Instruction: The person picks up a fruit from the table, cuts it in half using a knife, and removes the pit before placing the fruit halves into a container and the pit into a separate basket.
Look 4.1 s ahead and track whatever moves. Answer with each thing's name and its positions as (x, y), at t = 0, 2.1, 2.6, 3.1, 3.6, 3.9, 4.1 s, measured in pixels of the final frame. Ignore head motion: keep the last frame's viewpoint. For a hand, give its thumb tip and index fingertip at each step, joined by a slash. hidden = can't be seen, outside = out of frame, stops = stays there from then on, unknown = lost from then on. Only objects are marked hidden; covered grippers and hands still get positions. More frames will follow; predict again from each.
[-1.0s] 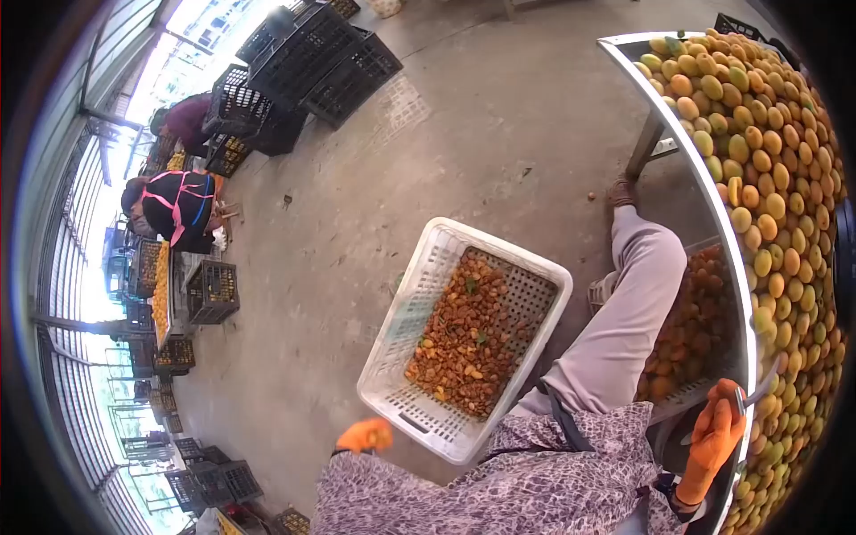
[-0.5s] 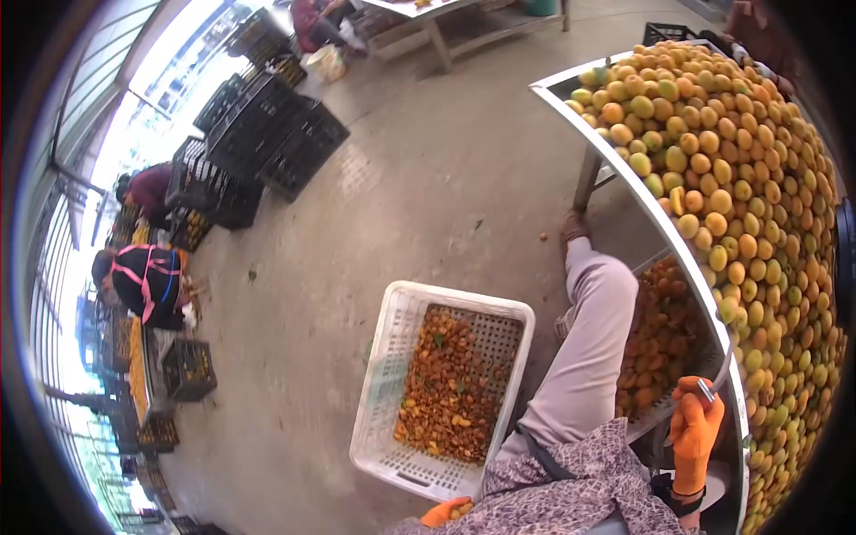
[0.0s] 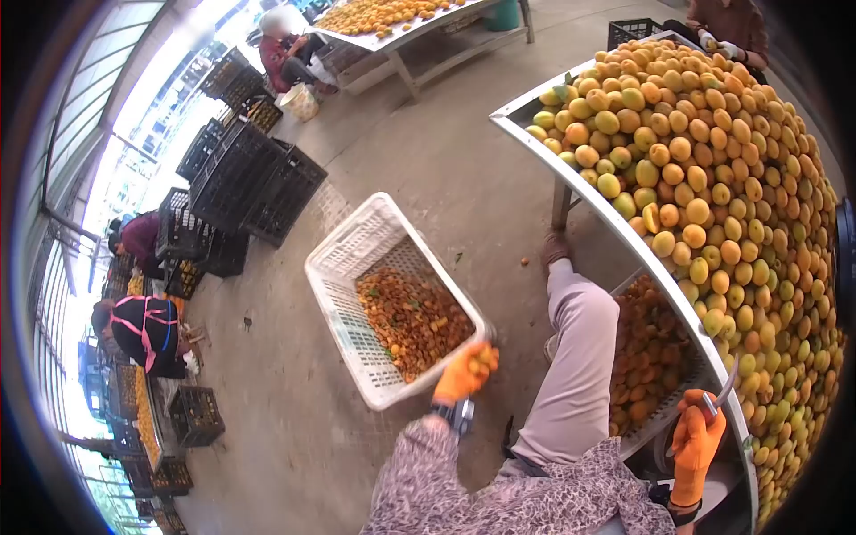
curved knife with red handle: (712, 404) (730, 460) (755, 460) (745, 520) hidden hidden hidden
white plastic crate of pits: (395, 302) (429, 235) stops
small orange apricot: hidden hidden (742, 429) (745, 507) hidden outside outside
small orange apricot: hidden hidden (726, 440) (740, 493) (736, 515) (739, 502) (734, 495)
left hand: (478, 343)/(488, 346) (521, 309)/(530, 303) (740, 424)/(754, 419) (752, 487)/(752, 488) (734, 520)/(741, 510) (747, 504)/(740, 496) (749, 488)/(731, 495)
right hand: (692, 409)/(690, 395) (720, 466)/(726, 448) (734, 465)/(752, 445) (740, 513)/(753, 509) unknown

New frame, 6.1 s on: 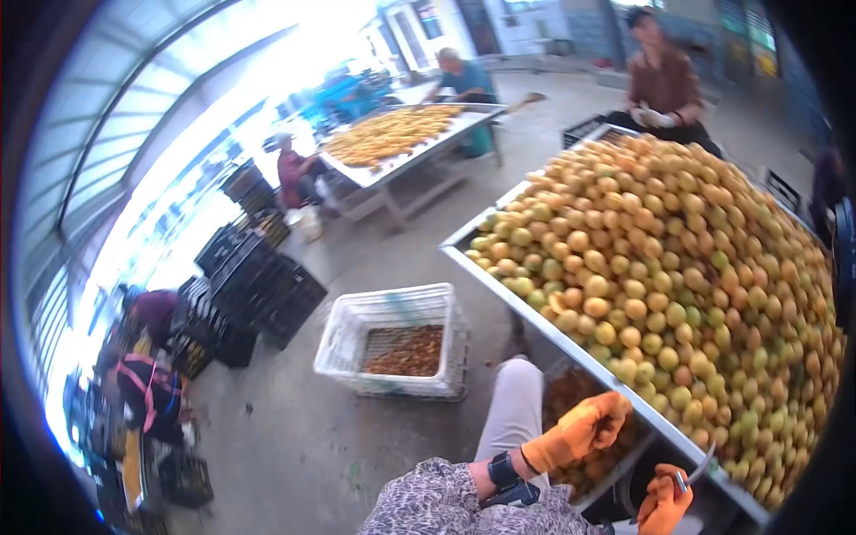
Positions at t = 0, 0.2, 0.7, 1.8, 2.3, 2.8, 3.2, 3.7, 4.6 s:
curved knife with red handle: (685, 480) (668, 467) (673, 498) outside outside outside hidden (744, 414) (681, 436)
left hand: (618, 401)/(626, 413) (530, 364)/(550, 367) (673, 482)/(658, 492) (676, 480)/(667, 490) (675, 489)/(665, 495) (675, 496)/(665, 502) (671, 424)/(670, 427) (665, 323)/(671, 306) (660, 379)/(685, 372)
right hand: (662, 477)/(658, 467) (647, 464)/(643, 458) (656, 503)/(682, 482) (713, 532)/(703, 532) outside outside unknown

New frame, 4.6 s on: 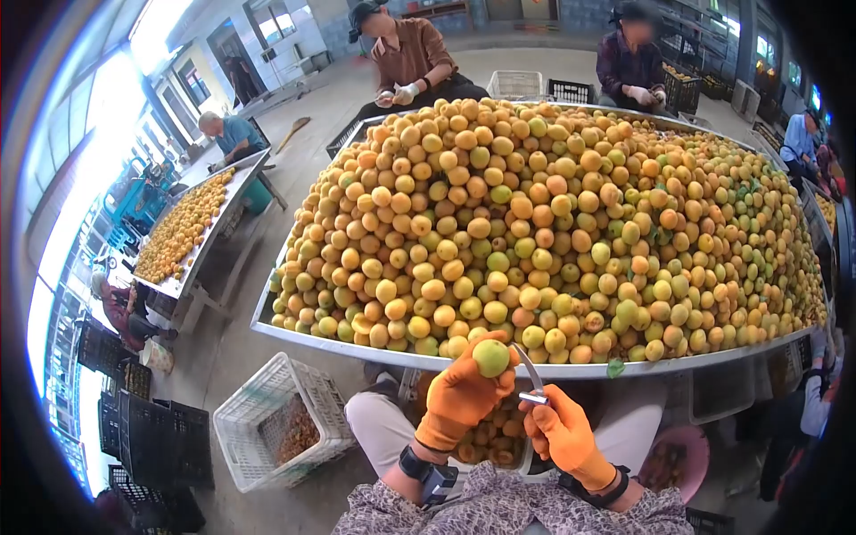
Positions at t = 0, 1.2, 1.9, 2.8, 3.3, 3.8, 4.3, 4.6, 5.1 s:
curved knife with red handle: (534, 393) (539, 438) (539, 451) (599, 426) (540, 444) (547, 453) (570, 471) stops
yellow-green apricot: (491, 357) (504, 424) (512, 452) (467, 390) (520, 427) (533, 442) (555, 472) (540, 461) (546, 466)
left hand: (469, 360)/(500, 334) (498, 435)/(526, 387) (523, 472)/(532, 413) (497, 403)/(493, 375) (502, 429)/(535, 398) (521, 455)/(547, 420) (554, 502)/(578, 447) (550, 494)/(563, 441) (550, 499)/(568, 445)
right hand: (536, 405)/(526, 409) (534, 453)/(528, 451) (533, 465)/(541, 457) (593, 436)/(584, 452) (535, 460)/(538, 456) (534, 463)/(534, 438) (545, 478)/(543, 458) (542, 473)/(546, 460) (538, 473)/(546, 461)

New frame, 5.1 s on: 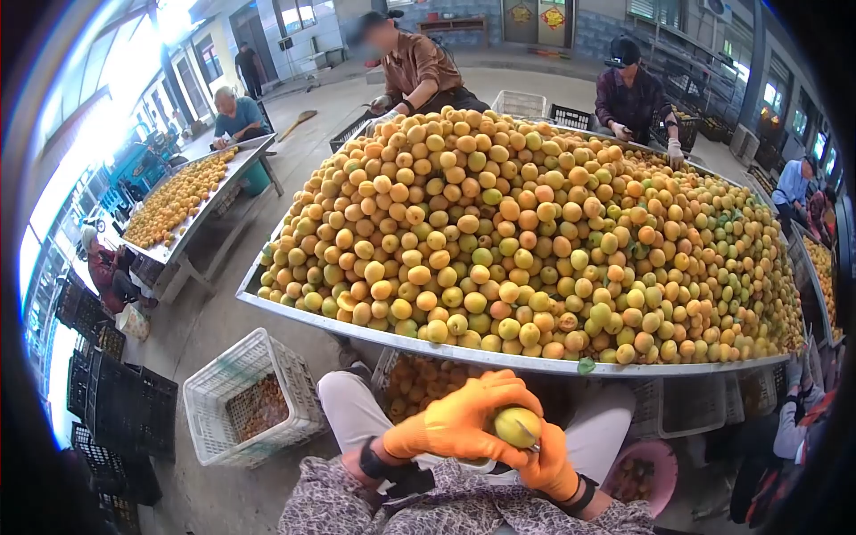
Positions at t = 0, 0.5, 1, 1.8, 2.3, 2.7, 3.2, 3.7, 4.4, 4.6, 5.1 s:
curved knife with red handle: (534, 443) (513, 426) (508, 407) (506, 392) (516, 373) (495, 378) (490, 394) (493, 396) (501, 398) (498, 404) (522, 402)
yellow-green apricot: (518, 427) (489, 406) (488, 408) (484, 399) (489, 394) (472, 403) (460, 419) (460, 403) (470, 417) (468, 425) (463, 417)
yellow apricot half: hidden hidden hidden hidden (422, 406) (437, 392) hidden hidden hidden hidden hidden
brown apricot pit: hidden hidden hidden hidden (488, 397) (472, 405) (463, 421) hidden hidden hidden hidden
left hand: (521, 460)/(539, 408) (503, 430)/(503, 394) (479, 399)/(510, 372) (476, 390)/(480, 369) (412, 377)/(433, 383) (445, 416)/(447, 376) (472, 447)/(468, 392) (446, 396)/(476, 389) (477, 404)/(486, 405) (482, 411)/(488, 414) (457, 384)/(478, 416)
right hand: (509, 443)/(516, 435) (500, 437)/(513, 431) (489, 431)/(491, 387) (481, 414)/(482, 388) (516, 393)/(480, 375) (492, 402)/(464, 390) (482, 414)/(462, 410) (461, 415)/(471, 409) (475, 424)/(494, 420) (475, 424)/(497, 421) (487, 430)/(510, 428)

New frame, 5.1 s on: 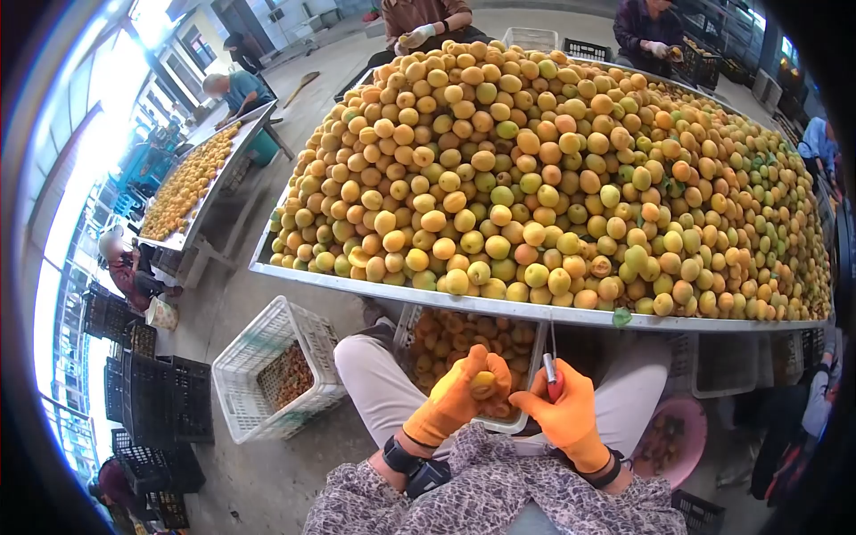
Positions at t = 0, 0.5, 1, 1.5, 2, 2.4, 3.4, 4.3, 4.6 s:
curved knife with red handle: (551, 366) (540, 376) (602, 369) (616, 413) (612, 384) (608, 358) (527, 388) (567, 382) (621, 366)
yellow-green apricot: (484, 385) (479, 382) (489, 385) (518, 408) (521, 414) (529, 418) (496, 373) (461, 367) hidden
brown apricot pit: hidden hidden hidden hidden hidden hidden (506, 378) (545, 380) (601, 368)
left hand: (476, 347)/(501, 382) (473, 346)/(487, 384) (472, 342)/(508, 370) (508, 359)/(536, 394) (520, 373)/(533, 396) (523, 373)/(537, 404) (473, 333)/(520, 364) (455, 347)/(462, 345) (465, 322)/(467, 308)
right hand: (511, 399)/(537, 397) (508, 403)/(528, 402) (605, 390)/(571, 389) (609, 413)/(574, 423) (591, 387)/(572, 411) (601, 341)/(578, 386) (512, 394)/(509, 369) (541, 388)/(554, 382) (613, 372)/(621, 358)

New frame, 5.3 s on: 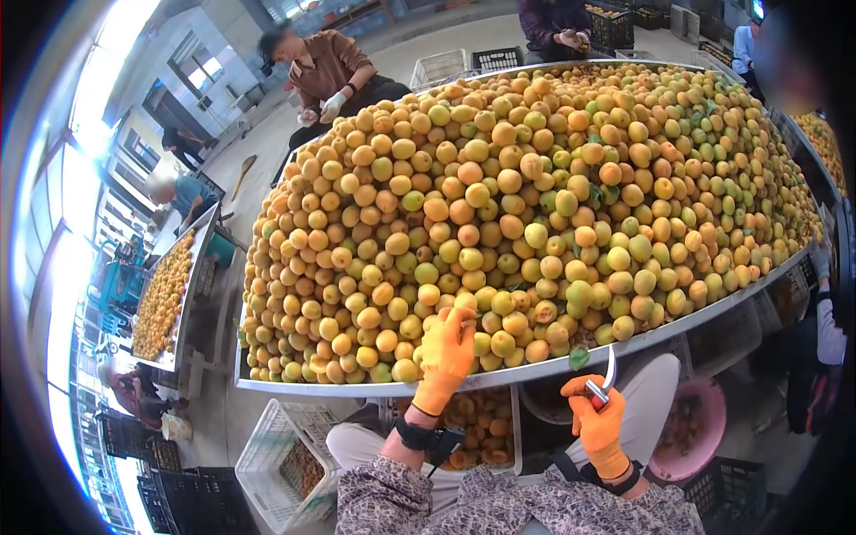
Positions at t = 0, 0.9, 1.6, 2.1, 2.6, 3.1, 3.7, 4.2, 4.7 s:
curved knife with red handle: (599, 389) (599, 387) (622, 381) (585, 390) (511, 381) (493, 429) (543, 447) (579, 442) (613, 410)
yellow apricot with brown blemish: hidden hidden hidden hidden (448, 372) (425, 405) (517, 422) (562, 431) (587, 439)
left hand: (471, 324)/(469, 315) (468, 296)/(466, 277) (477, 303)/(495, 275) (494, 299)/(507, 276) (454, 394)/(465, 345) (400, 429)/(466, 367) (533, 461)/(527, 387) (582, 458)/(566, 401) (595, 468)/(593, 402)
right hand: (572, 399)/(568, 394) (572, 399)/(568, 396) (584, 400)/(582, 387) (556, 410)/(554, 398) (515, 396)/(510, 395) (493, 453)/(494, 434) (542, 464)/(559, 449) (581, 455)/(594, 445) (610, 425)/(613, 424)

